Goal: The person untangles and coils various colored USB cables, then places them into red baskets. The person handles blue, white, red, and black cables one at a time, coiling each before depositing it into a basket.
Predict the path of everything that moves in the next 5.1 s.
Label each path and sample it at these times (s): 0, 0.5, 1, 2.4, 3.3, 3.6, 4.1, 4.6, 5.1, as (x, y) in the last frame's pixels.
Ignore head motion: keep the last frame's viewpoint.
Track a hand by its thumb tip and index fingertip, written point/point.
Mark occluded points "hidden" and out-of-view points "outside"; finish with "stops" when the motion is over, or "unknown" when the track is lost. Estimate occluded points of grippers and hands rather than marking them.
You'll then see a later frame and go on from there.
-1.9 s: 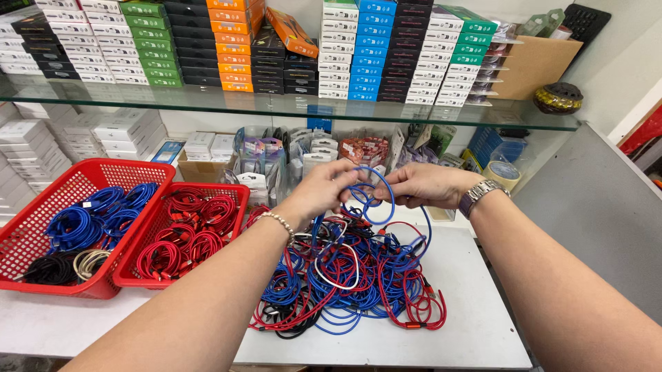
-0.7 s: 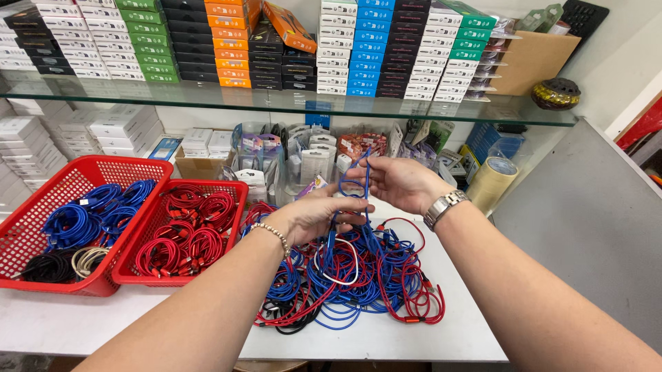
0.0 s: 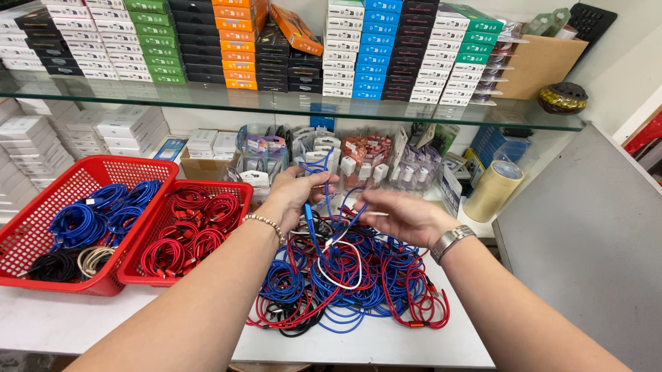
blue USB cable: (323, 191) (334, 189) (345, 181) (344, 193) (322, 195) (340, 202) (313, 181) (323, 182) (331, 183)
left hand: (325, 175)/(319, 169) (336, 186)/(334, 180) (327, 186)/(336, 189) (350, 213)/(332, 205) (269, 160)/(272, 167) (292, 169)/(298, 176) (250, 164)/(255, 167) (315, 160)/(318, 168) (327, 162)/(334, 171)
right hand: (372, 195)/(366, 200) (402, 185)/(392, 199) (423, 194)/(418, 169) (355, 178)/(350, 190) (398, 188)/(386, 194) (430, 196)/(431, 180) (395, 187)/(395, 205) (355, 194)/(350, 187) (333, 200)/(336, 190)

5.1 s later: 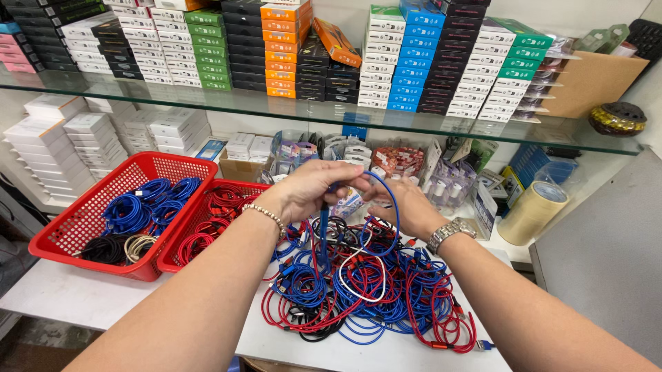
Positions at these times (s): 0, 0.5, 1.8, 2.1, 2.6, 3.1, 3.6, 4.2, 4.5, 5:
blue USB cable: (362, 191) (353, 185) (334, 177) (322, 183) (356, 185) (331, 168) (362, 189) (313, 165) (295, 148) (302, 163)
left hand: (360, 170)/(366, 179) (294, 159)/(299, 166) (324, 136)/(340, 139) (327, 146)/(338, 152) (359, 163)/(366, 186) (334, 134)/(344, 137) (360, 161)/(365, 179) (287, 123)/(296, 121) (307, 143)/(308, 147) (280, 140)/(289, 137)
right hand: (363, 208)/(366, 198) (436, 206)/(439, 222) (360, 194)/(352, 198) (320, 230)/(304, 239) (393, 157)/(389, 165) (338, 231)/(325, 247) (390, 165)/(385, 170) (383, 196)/(381, 195) (368, 241)/(357, 249) (371, 284)/(370, 290)

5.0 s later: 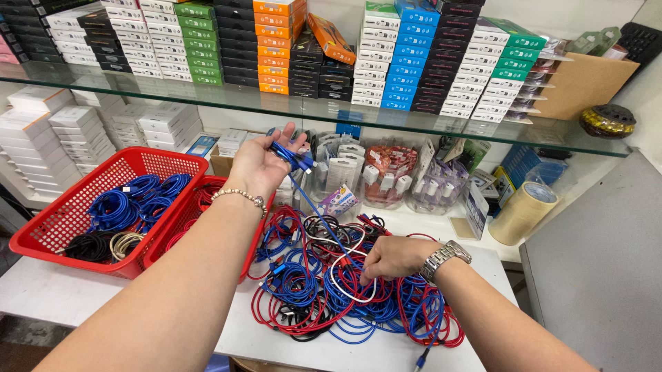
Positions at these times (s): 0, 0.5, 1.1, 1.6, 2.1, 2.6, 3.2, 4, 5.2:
blue USB cable: (293, 159) (342, 203) (331, 150) (338, 230) (320, 186) (319, 165) (295, 164) (360, 194) (366, 206)
left hand: (271, 135)/(280, 132) (352, 187)/(354, 208) (319, 118)/(328, 120) (344, 237)/(326, 248) (311, 154)/(313, 159) (299, 141)/(301, 142) (273, 140)/(282, 137) (362, 159)/(363, 172) (377, 181)/(376, 192)
right hand: (362, 280)/(361, 287) (408, 164)/(404, 171) (344, 230)/(332, 240) (396, 223)/(394, 227) (403, 217)/(385, 222) (433, 178)/(435, 171) (373, 217)/(359, 217) (423, 194)/(412, 190) (388, 184)/(384, 183)

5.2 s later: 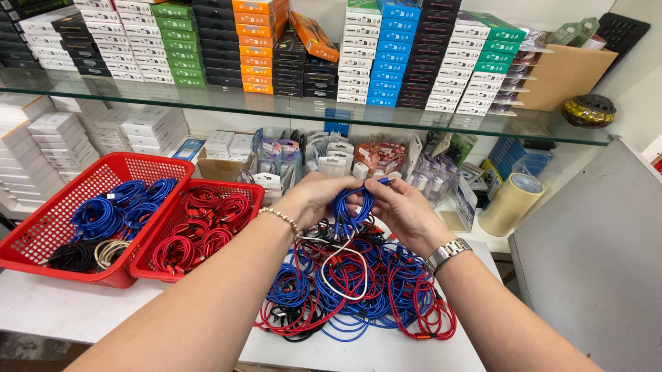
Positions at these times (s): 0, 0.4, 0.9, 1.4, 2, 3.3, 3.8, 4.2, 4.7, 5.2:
blue USB cable: (352, 206) (357, 196) (365, 193) (366, 187) (314, 194) (125, 186) (128, 184) (127, 194) stops
left hand: (362, 180)/(361, 191) (355, 190)/(353, 200) (358, 190)/(352, 196) (357, 181)/(360, 188) (305, 193)/(300, 186) (88, 185)/(91, 185) (107, 178)/(102, 172) (160, 171)/(161, 168) (271, 187)/(271, 185) (303, 209)/(304, 205)
right hand: (373, 183)/(369, 181) (377, 195)/(380, 193) (372, 184)/(378, 177) (391, 178)/(377, 185) (334, 187)/(326, 184) (137, 176)/(140, 174) (130, 177)/(136, 169) (159, 165)/(162, 165) (280, 187)/(281, 189) (352, 232)/(349, 228)

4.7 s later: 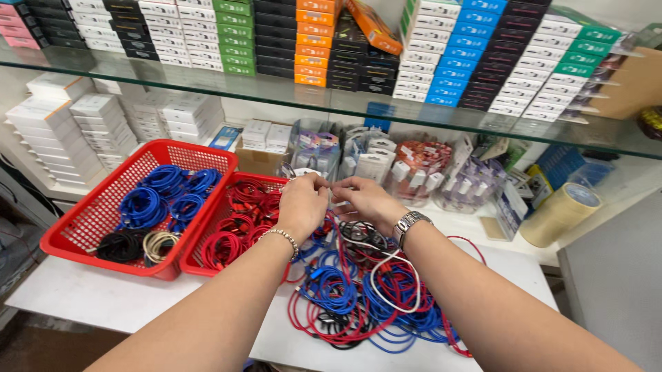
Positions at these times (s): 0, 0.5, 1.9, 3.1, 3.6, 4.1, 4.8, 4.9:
white USB cable: (393, 275) (393, 275) (407, 244) (384, 253) (378, 233) (388, 203) (414, 186) (401, 184)
left hand: (323, 189)/(322, 186) (357, 216)/(356, 211) (412, 203)/(412, 212) (351, 211)/(355, 218) (411, 206)/(411, 208) (372, 181)/(378, 184) (420, 190)/(424, 210) (408, 166)/(419, 185)
right hand: (334, 190)/(332, 191) (401, 242)/(396, 237) (430, 218)/(427, 204) (411, 252)/(406, 256) (399, 242)/(384, 233) (457, 169)/(444, 173) (440, 199)/(424, 191) (416, 225)/(400, 215)

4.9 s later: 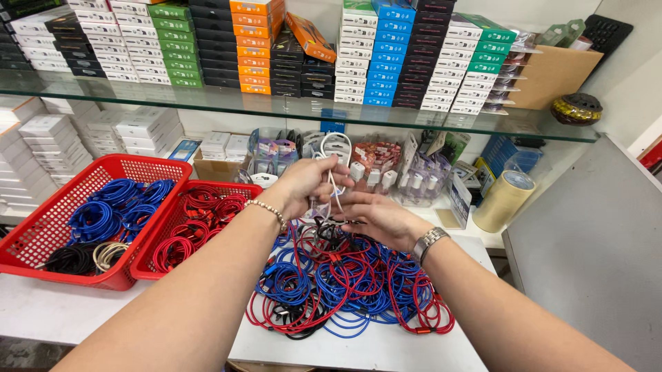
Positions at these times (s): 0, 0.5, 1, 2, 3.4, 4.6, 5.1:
white USB cable: (334, 174) (351, 166) (354, 220) (362, 200) (350, 195) (335, 179) (340, 193)
left hand: (334, 155)/(347, 172) (313, 149)/(329, 174) (366, 187)/(367, 202) (226, 175)/(240, 176) (316, 184)/(329, 198) (318, 134)/(332, 140) (332, 194)/(332, 218)
right hand: (342, 205)/(329, 199) (406, 165)/(406, 176) (399, 185)/(379, 199) (505, 205)/(505, 196) (336, 173)/(335, 184) (324, 207)/(313, 215) (358, 185)/(351, 193)

